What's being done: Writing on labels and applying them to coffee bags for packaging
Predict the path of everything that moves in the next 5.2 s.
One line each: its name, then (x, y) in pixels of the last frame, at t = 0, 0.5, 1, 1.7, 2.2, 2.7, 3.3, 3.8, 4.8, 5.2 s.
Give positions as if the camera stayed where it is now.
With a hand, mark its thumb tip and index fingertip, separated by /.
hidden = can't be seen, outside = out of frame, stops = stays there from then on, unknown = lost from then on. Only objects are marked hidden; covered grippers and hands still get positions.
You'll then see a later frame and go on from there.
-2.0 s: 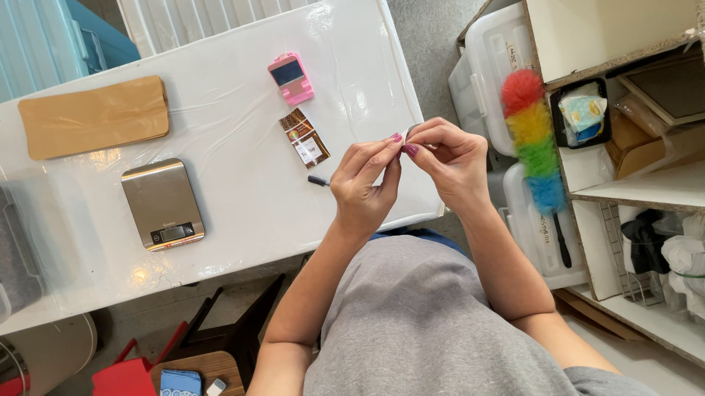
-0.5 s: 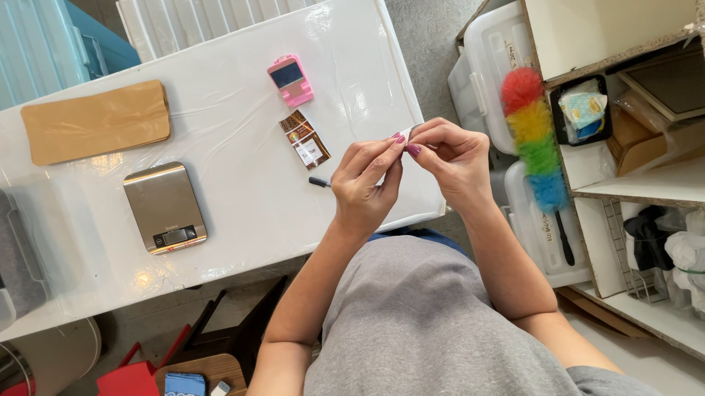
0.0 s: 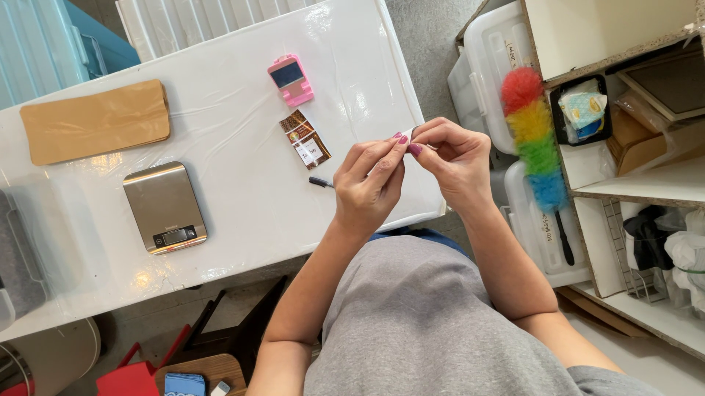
brown printed coffee label: (408, 136) (407, 140) (410, 162) (413, 151) (393, 161) (374, 149) (360, 139) stops
left hand: (397, 146)/(410, 141) (401, 150)/(412, 142) (404, 154)/(405, 148) (397, 160)/(397, 152) (379, 163)/(378, 157) (360, 159)/(362, 152) (354, 157)/(352, 151) stops
right hand: (410, 144)/(413, 146) (413, 146)/(414, 148) (410, 148)/(413, 151) (403, 154)/(402, 161) (385, 160)/(382, 162) (364, 157)/(362, 154) (356, 152)/(357, 151) stops

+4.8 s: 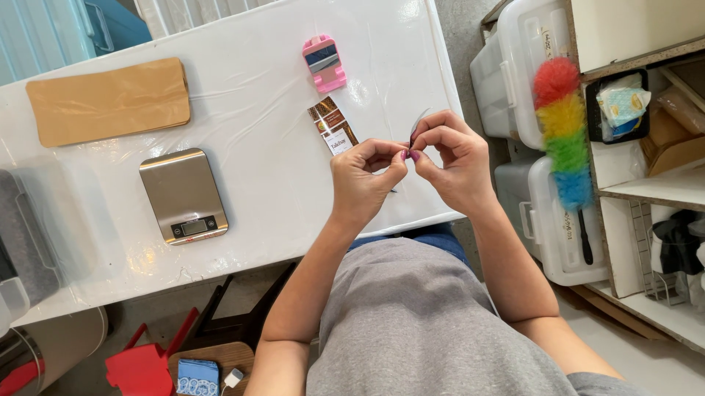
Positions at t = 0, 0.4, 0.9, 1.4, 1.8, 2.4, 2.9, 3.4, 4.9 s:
brown printed coffee label: (414, 139) (414, 138) (413, 140) (417, 143) (423, 147) (489, 138) (661, 142) outside outside
white label backing paper: hidden hidden hidden (411, 161) (416, 167) (472, 149) (633, 99) hidden outside
left hand: (407, 153)/(406, 150) (409, 157)/(407, 152) (404, 155)/(403, 156) (406, 157)/(405, 155) (412, 157)/(412, 156) (490, 150)/(475, 124) (631, 100)/(637, 113) outside outside
right hand: (410, 150)/(412, 151) (412, 149)/(414, 150) (411, 149)/(412, 150) (419, 150)/(421, 152) (425, 152)/(431, 150) (489, 140)/(493, 145) (702, 143)/outside outside outside

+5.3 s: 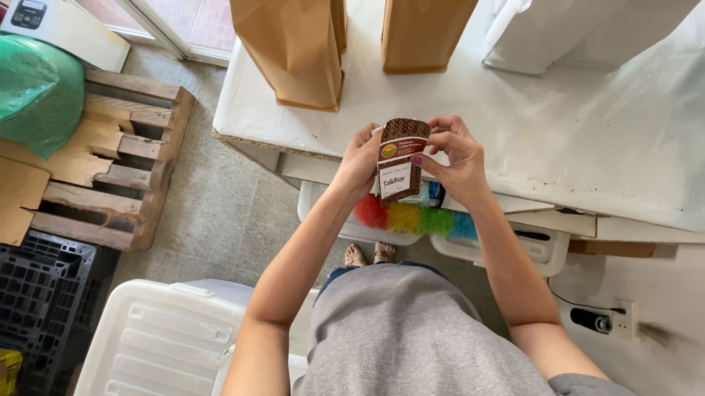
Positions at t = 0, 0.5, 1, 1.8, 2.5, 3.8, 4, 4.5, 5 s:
brown printed coffee label: (401, 160) (494, 133) (481, 112) (262, 109) (315, 114) (300, 80) (302, 71) (303, 91) (296, 86)
white label backing paper: (378, 132) (424, 119) (418, 126) stops
kraft paper coffee bag: (293, 51) (293, 51) (293, 51) (301, 18) (312, 17) (304, 20) (304, 23) (305, 29) (305, 55)
left hand: (385, 125)/(391, 138) (398, 98)/(394, 107) (415, 118)/(400, 92) (243, 14)/(237, 32) (301, 76)/outside (267, 13)/outside (266, 4)/outside (271, 25)/outside (261, 14)/outside
right hand: (411, 158)/(418, 139) (502, 118)/(508, 117) (492, 110)/(504, 108) (271, 96)/(268, 88) (316, 101)/(314, 98) (310, 73)/(315, 76) (310, 65)/(317, 71) (312, 84)/(318, 87) (305, 79)/(309, 80)

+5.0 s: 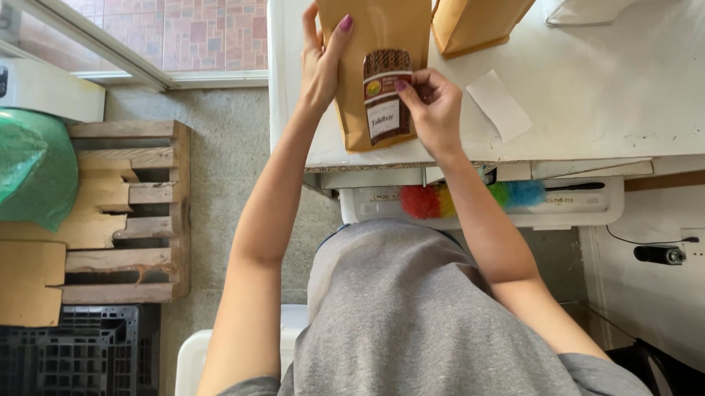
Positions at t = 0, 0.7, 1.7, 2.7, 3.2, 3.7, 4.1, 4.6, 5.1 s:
brown printed coffee label: (387, 96) (385, 78) (383, 80) (381, 78) (380, 78) (380, 77) (382, 81) (387, 101) (395, 121)
left hand: (347, 22)/(329, 1) (341, 37)/outside (368, 68)/outside (372, 70)/outside (373, 71)/outside (374, 68)/outside (372, 69)/outside (377, 74)/(313, 22) (398, 103)/(325, 45)
right hand: (397, 86)/(400, 86) (392, 64)/(398, 67) (390, 64)/(397, 70) (389, 62)/(394, 69) (389, 61)/(394, 69) (379, 70)/(393, 67) (391, 66)/(430, 25) (378, 89)/(427, 51) (392, 95)/(439, 77)

